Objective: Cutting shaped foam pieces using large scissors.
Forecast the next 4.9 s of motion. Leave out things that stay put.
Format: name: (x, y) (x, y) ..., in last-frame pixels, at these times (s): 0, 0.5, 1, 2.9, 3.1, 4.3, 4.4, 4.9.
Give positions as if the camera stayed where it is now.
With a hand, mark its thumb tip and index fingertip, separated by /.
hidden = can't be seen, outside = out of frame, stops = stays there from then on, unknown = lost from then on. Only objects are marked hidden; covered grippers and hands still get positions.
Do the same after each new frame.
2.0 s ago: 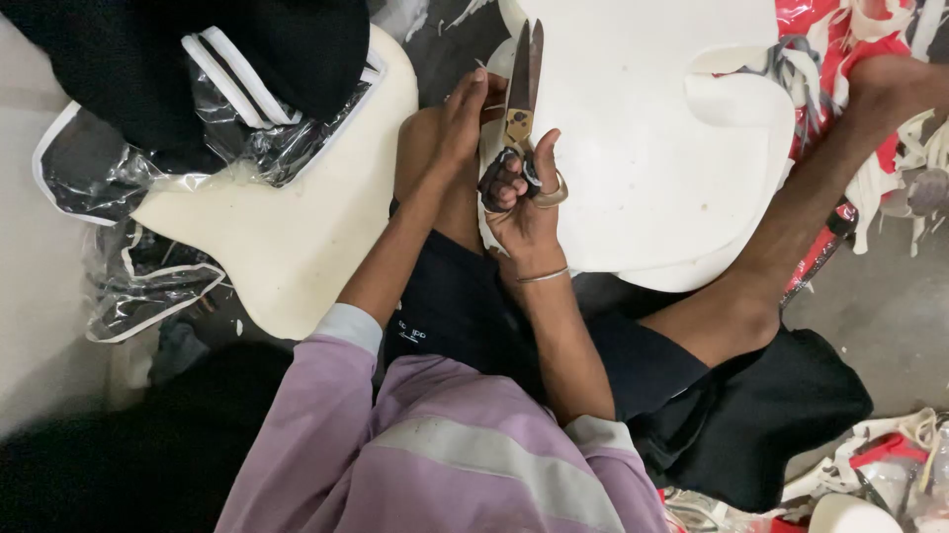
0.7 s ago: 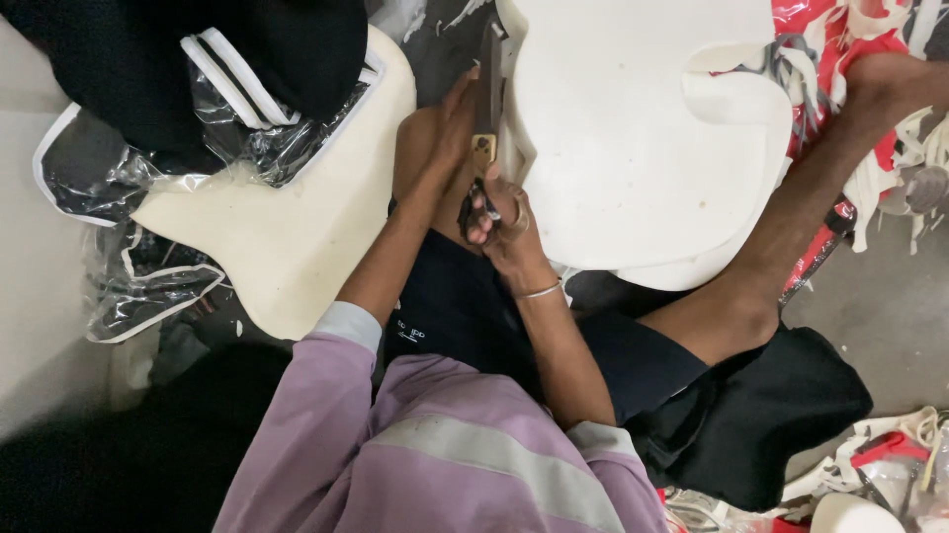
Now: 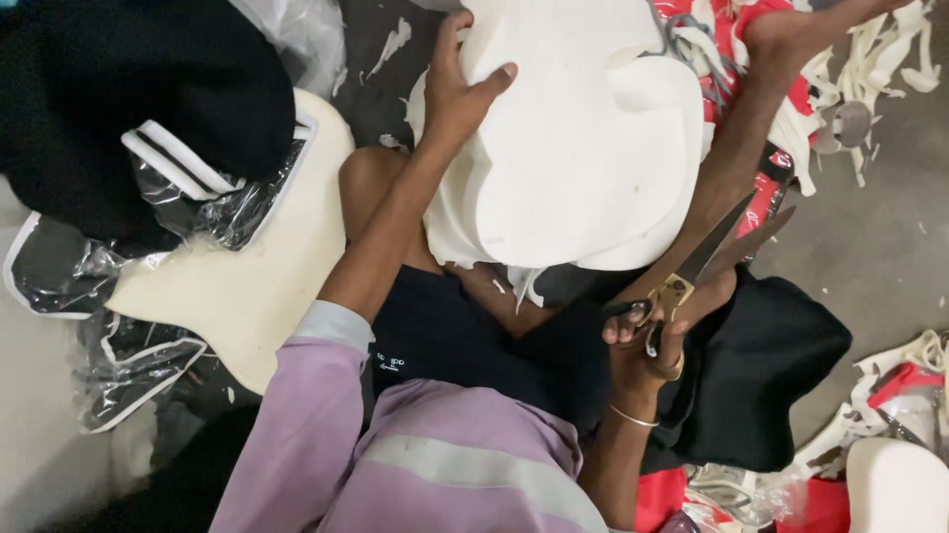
large scissors with brass handles: (676, 289) (767, 330) (721, 313) (751, 318) (744, 320) (691, 290) (695, 290) (670, 290)
smooth-edged white foam cushion: (571, 118) outside (534, 170) hidden (492, 118) (242, 24) (197, 5) (130, 2)
ragged-edged white foam cushion: (652, 163) (652, 163) (652, 163) (652, 163) (652, 163) (652, 163) (652, 163) (553, 149)
left hand: (512, 70)/(477, 17) (750, 162)/(771, 43) (499, 271)/(523, 259) unknown
right hand: (687, 326)/(654, 311) (768, 364)/(743, 333) (723, 343)/(693, 328) (740, 341)/(705, 344) (733, 338)/(705, 337) (671, 305)/(650, 315) (675, 306)/(653, 315) (646, 311)/(631, 323)

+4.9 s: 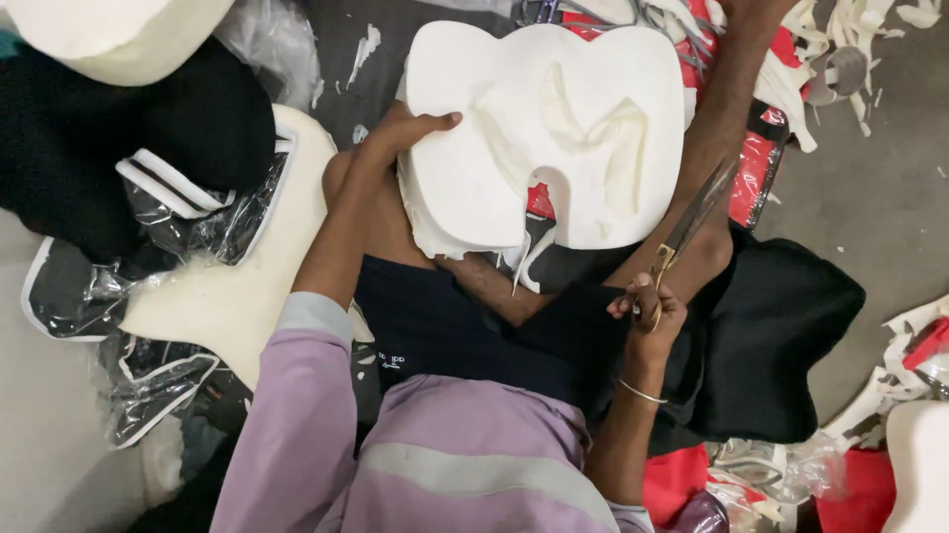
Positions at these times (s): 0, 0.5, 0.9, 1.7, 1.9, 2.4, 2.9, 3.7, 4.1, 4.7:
large scissors with brass handles: (666, 255) (679, 298) (754, 335) (607, 342) (598, 356) (584, 337) (569, 293) (559, 297) (557, 296) (533, 284)
ragged-edged white foam cushion: (541, 130) (660, 71) (560, 149) (567, 136) (567, 136) (566, 129) (547, 132) (546, 144) stops
left hand: (453, 119)/(431, 114) (505, 96)/outside (464, 231)/(483, 224) (479, 267)/(479, 266) (514, 262)/(507, 280) (498, 237)/(500, 261) (493, 261)/(494, 283) (493, 269)/(491, 289) (482, 239)/(486, 251) (474, 253)/(485, 265)
right hand: (643, 278)/(631, 293) (650, 311)/(632, 319) (732, 347)/(702, 350) (661, 372)/(601, 373) (652, 387)/(599, 381) (629, 353)/(597, 379) (605, 306)/(597, 328) (574, 321)/(587, 330) (571, 326)/(587, 330) (563, 296)/(557, 315)

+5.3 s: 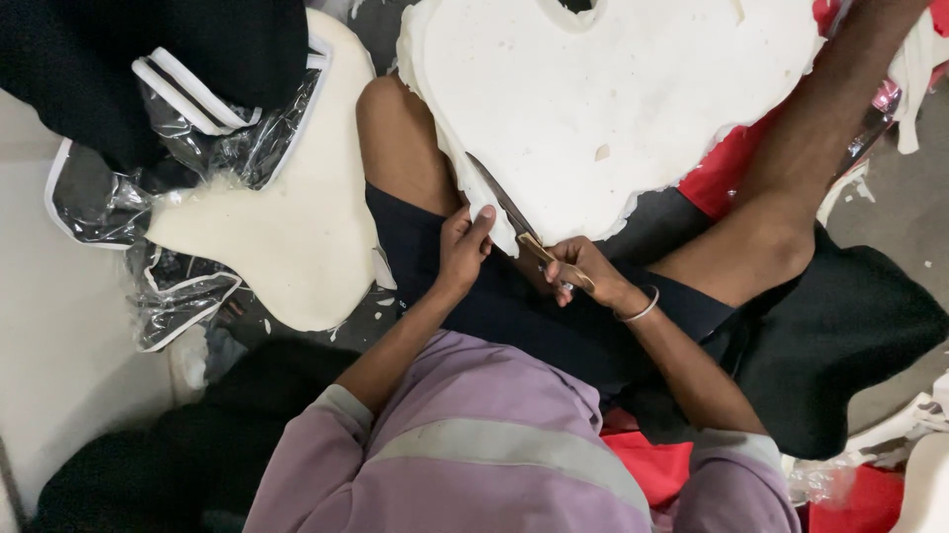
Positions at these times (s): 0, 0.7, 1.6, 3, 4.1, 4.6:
large scissors with brass handles: (531, 243) (533, 245) (517, 236) (521, 253) (502, 228) (500, 229)
ragged-edged white foam cushion: (596, 98) (604, 98) (603, 104) (610, 104) (610, 105) (618, 102)
left hand: (491, 207)/(496, 225) (478, 161)/(478, 170) (467, 186)/(457, 200) (458, 187)/(466, 185) (456, 179)/(458, 174) (451, 128)/(447, 135)
right hand: (545, 269)/(553, 281) (536, 275)/(548, 285) (520, 264)/(530, 277) (529, 280)/(530, 296) (501, 253)/(514, 270) (502, 251)/(507, 269)

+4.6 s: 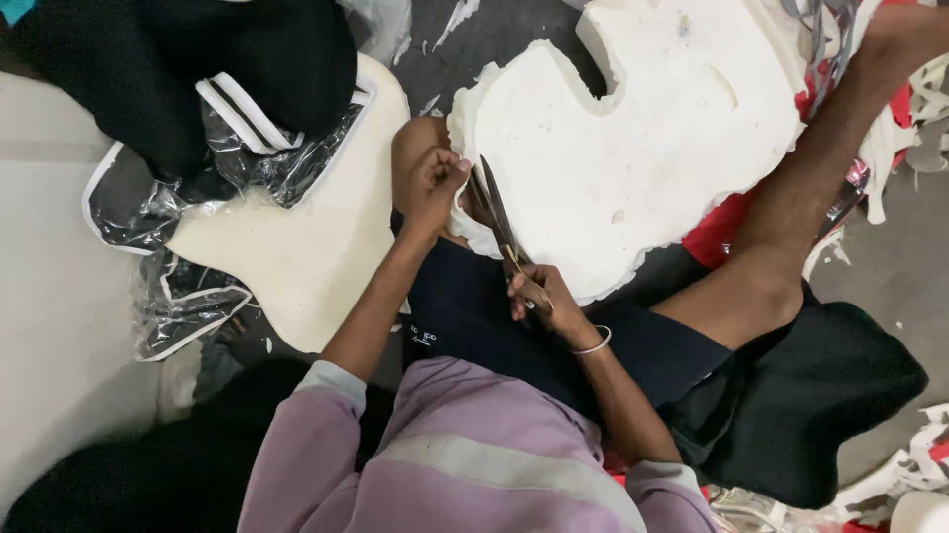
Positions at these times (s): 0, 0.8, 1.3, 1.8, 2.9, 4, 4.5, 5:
large scissors with brass handles: (510, 258) (480, 214) (475, 212) (461, 202) (615, 267) (557, 300) (551, 319) (524, 263)
ragged-edged white foam cushion: (623, 148) (624, 154) (634, 153) (636, 150) (734, 143) (655, 120) stops
left hand: (468, 162)/(464, 168) (468, 178)/(464, 182) (459, 171)/(455, 176) (445, 163)/(442, 167) (627, 153)/(628, 97) (534, 211)/(510, 180) (515, 200)/(509, 186) (497, 206)/(490, 191)
right hand: (511, 279)/(514, 297) (493, 230)/(472, 261) (488, 230)/(467, 258) (471, 218)/(446, 247) (577, 272)/(573, 279) (565, 334)/(541, 336) (585, 351)/(548, 354) (543, 274)/(517, 300)

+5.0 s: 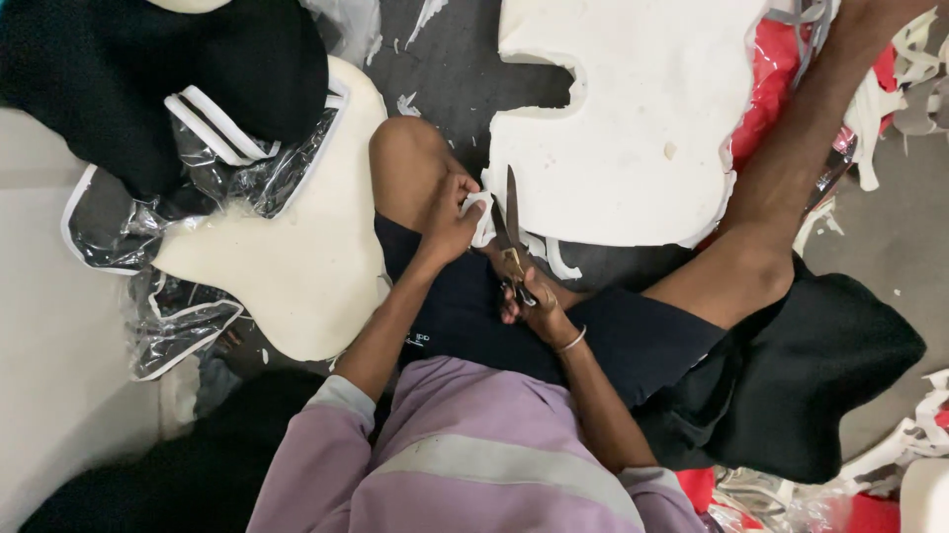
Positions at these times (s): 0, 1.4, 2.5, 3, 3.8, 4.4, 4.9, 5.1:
large scissors with brass handles: (512, 259) (517, 239) (509, 234) (498, 225) (493, 221) (496, 229) (493, 189) (490, 178)
left hand: (481, 203)/(474, 188) (503, 178)/(498, 191) (497, 178)/(492, 191) (495, 169)/(485, 176) (486, 165)/(479, 167) (475, 159)/(471, 161) (463, 142)/(457, 149) (461, 142)/(455, 146)
right hand: (532, 269)/(508, 297) (543, 260)/(511, 278) (522, 254)/(511, 272) (509, 244)/(493, 268) (493, 239)/(487, 264) (511, 246)/(489, 272) (512, 195)/(485, 229) (507, 183)/(483, 218)

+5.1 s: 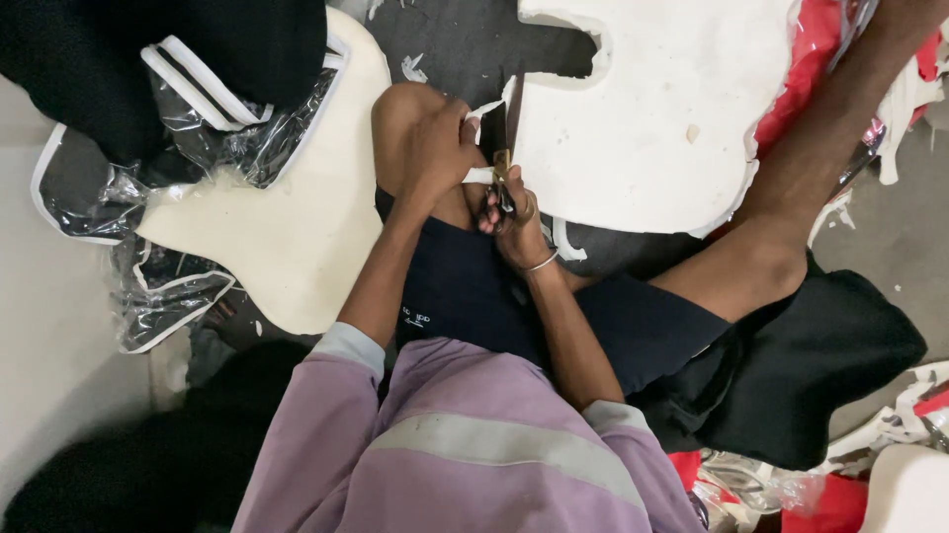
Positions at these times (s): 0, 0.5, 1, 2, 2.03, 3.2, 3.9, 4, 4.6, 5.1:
large scissors with brass handles: (503, 161) (502, 157) (525, 234) (684, 302) (686, 303) (540, 234) (549, 180) (549, 176) (544, 174) (540, 185)
ragged-edged white foam cushion: (652, 95) (652, 95) (652, 95) (703, 53) (683, 41) (581, 20) stops
left hand: (474, 122)/(467, 125) (475, 122)/(467, 130) (424, 48)/outside (627, 129)/(613, 121) (628, 129)/(614, 119) (553, 138)/(547, 115) (548, 130)/(541, 133) stops
right hand: (521, 169)/(491, 203) (516, 163)/(491, 198) (516, 259)/(524, 277) (663, 331)/(637, 327) (666, 333)/(639, 328) (554, 254)/(523, 270) (570, 195)/(536, 218) (571, 192)/(537, 214) (554, 198)/(528, 211) (556, 206)/(519, 221)

